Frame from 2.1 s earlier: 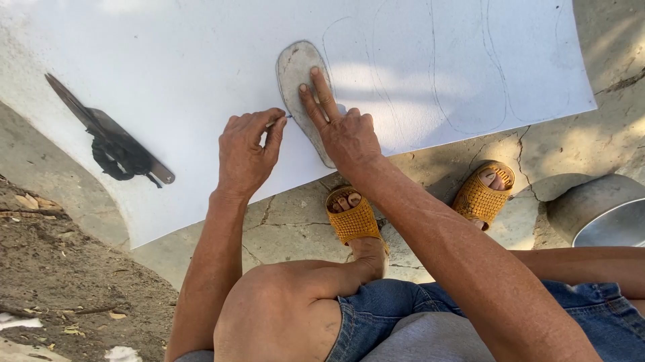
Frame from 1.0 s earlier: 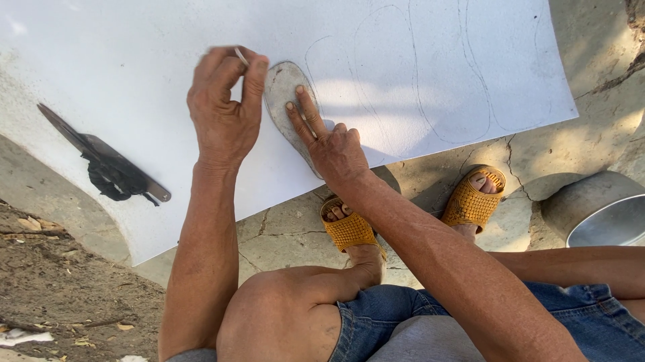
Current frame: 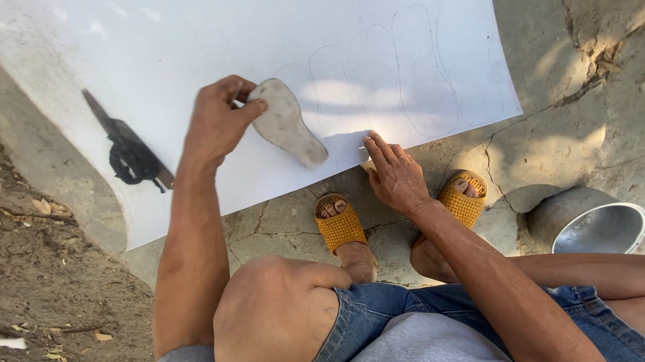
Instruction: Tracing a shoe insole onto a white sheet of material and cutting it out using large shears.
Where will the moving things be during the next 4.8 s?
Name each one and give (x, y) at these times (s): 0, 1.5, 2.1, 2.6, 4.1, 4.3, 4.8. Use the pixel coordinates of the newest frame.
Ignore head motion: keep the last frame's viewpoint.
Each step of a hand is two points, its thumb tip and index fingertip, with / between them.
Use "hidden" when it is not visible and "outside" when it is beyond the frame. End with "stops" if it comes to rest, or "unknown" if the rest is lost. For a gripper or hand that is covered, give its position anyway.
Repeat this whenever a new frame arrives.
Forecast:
grey-white shoe insole: (287, 124) (262, 129) stops
left hand: (261, 106)/(259, 97) (270, 171)/(260, 167) (269, 170)/(260, 170) (270, 168)/(260, 167) (269, 164)/(255, 164) (274, 163)/(258, 163) (267, 161)/(248, 158)
right hand: (370, 172)/(365, 140) (313, 174)/(305, 160) (309, 173)/(299, 161) (311, 173)/(300, 161) (314, 175)/(303, 163) stops

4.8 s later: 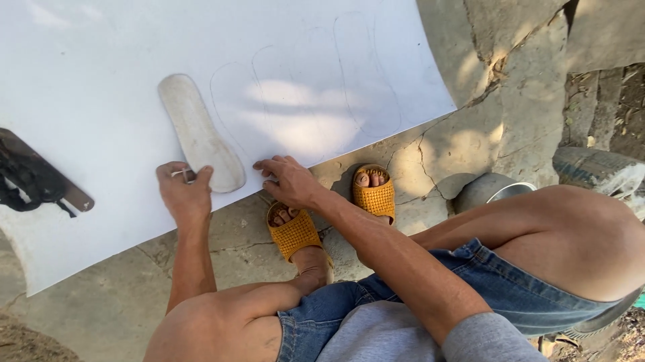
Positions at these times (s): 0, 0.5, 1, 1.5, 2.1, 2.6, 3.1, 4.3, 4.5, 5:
grey-white shoe insole: (200, 134) (145, 137) (147, 140) (146, 142) hidden hidden hidden outside outside outside
thin pen refill with blue tip: (182, 173) (128, 177) (130, 183) (93, 148) (91, 237) (188, 240) (249, 242) (329, 71) (358, 27) (356, 29)
left hand: (210, 169)/(187, 167) (148, 174)/(130, 170) (156, 174)/(136, 176) (137, 145)/(128, 153) (209, 224)/(168, 124) (143, 242)/(74, 68) (352, 207)/(103, 31) (393, 29)/(381, 75) outside/(404, 20) outside
right hand: (267, 184)/(256, 167) (306, 136)/(298, 111) (550, 84)/(560, 58) (511, 137)/(509, 105) unknown

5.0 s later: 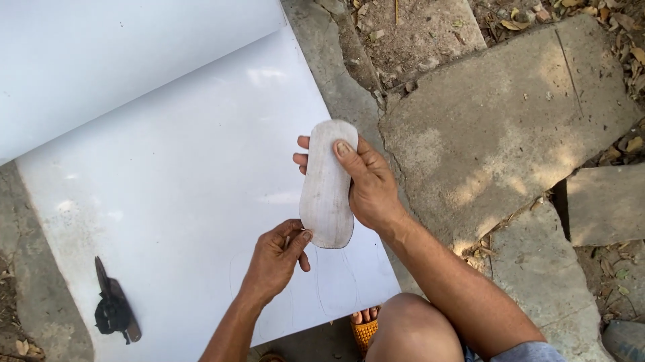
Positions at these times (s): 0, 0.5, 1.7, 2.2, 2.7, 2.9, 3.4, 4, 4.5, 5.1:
grey-white shoe insole: (329, 185) (320, 201) (322, 161) (325, 160) (335, 161) stops
thin pen refill with blue tip: (273, 274) (295, 256) (310, 192) (315, 194) (327, 201) stops
left hand: (310, 232)/(318, 234) (308, 241)/(312, 234) (318, 188)/(323, 189) (322, 191)/(324, 189) (331, 195)/(330, 199) (333, 198)/(333, 203) (335, 199)/(337, 204) (338, 202)/(339, 203) stops
right hand: (337, 144)/(313, 136) (327, 165)/(319, 157) (340, 155)/(347, 144) (361, 225)/(368, 209) (358, 211)/(364, 193) stops

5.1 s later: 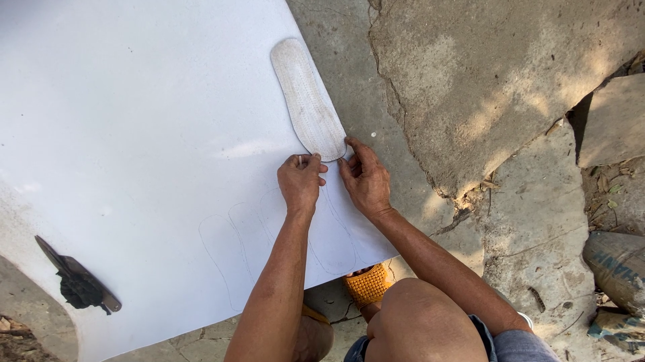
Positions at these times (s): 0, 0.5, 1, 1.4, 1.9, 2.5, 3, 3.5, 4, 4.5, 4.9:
thin pen refill with blue tip: (300, 161) (302, 160) (301, 161) (301, 160) (299, 161) (293, 181) (327, 176) (328, 172) (319, 170) stops
left hand: (318, 159)/(319, 161) (319, 158)/(319, 161) (319, 158)/(319, 162) (318, 157)/(318, 161) (317, 158)/(318, 161) (273, 172)/(292, 184) (332, 177)/(333, 170) (332, 175)/(331, 168) (323, 173)/(322, 169) (308, 168)/(310, 166) (316, 173)/(316, 168)
right hand: (343, 162)/(347, 141) (343, 164)/(348, 141) (346, 166)/(340, 149) (344, 171)/(335, 152) (343, 171)/(336, 153) (344, 171)/(336, 152) (342, 171)/(337, 151) (342, 170)/(336, 151) (339, 160)/(334, 156) (348, 155)/(327, 131) (347, 152)/(320, 121)

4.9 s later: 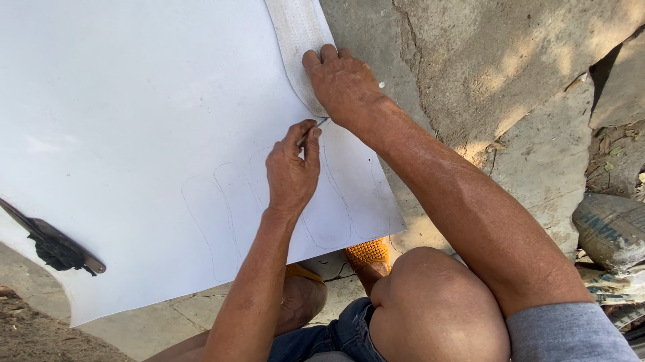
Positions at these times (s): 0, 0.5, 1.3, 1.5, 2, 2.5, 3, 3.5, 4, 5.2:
thin pen refill with blue tip: (313, 129) (321, 131) (293, 111) (307, 115) (306, 115) (301, 117) (303, 117) (303, 114) (294, 99) (273, 50)
left hand: (316, 132)/(315, 125) (324, 137)/(325, 124) (301, 109)/(300, 112) (314, 112)/(313, 117) (313, 113)/(311, 119) (307, 113)/(306, 120) (315, 114)/(315, 121) (310, 111)/(311, 118) (299, 93)/(299, 102) (280, 44)/(278, 68)
right hand: (349, 106)/(318, 67) (344, 106)/(317, 65) (343, 102)/(293, 36) (332, 105)/(292, 35) (332, 107)/(292, 35) (324, 108)/(293, 34) (317, 107)/(292, 34) (314, 108)/(292, 33) (326, 101)/(292, 33) (337, 104)/(290, 37)

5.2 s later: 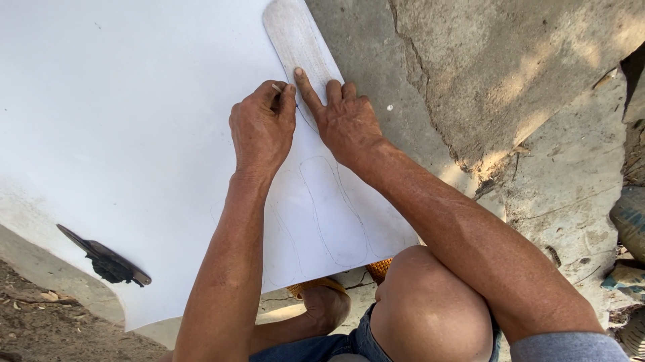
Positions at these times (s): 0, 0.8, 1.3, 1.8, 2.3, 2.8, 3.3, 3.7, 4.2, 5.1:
thin pen refill with blue tip: (283, 93) (247, 35) (255, 42) (221, 15) (227, 52) (256, 16) (292, 29) (298, 34) (296, 15) (306, 24)
left hand: (288, 87)/(288, 107) (254, 26)/(259, 41) (260, 31)/(264, 52) (226, 7)/(234, 13) (230, 44)/(234, 39) (263, 8)/(265, 2) (302, 21)/(304, 21) (311, 28)/(310, 33) (300, 8)/(300, 15) (315, 17)/(313, 26)
right hand: (348, 129)/(299, 73) (351, 136)/(300, 76) (344, 130)/(300, 75) (346, 133)/(300, 75) (317, 103)/(300, 83) (320, 98)/(303, 83) (316, 107)/(295, 82) (312, 106)/(293, 83) (319, 101)/(276, 70) (323, 110)/(286, 81)

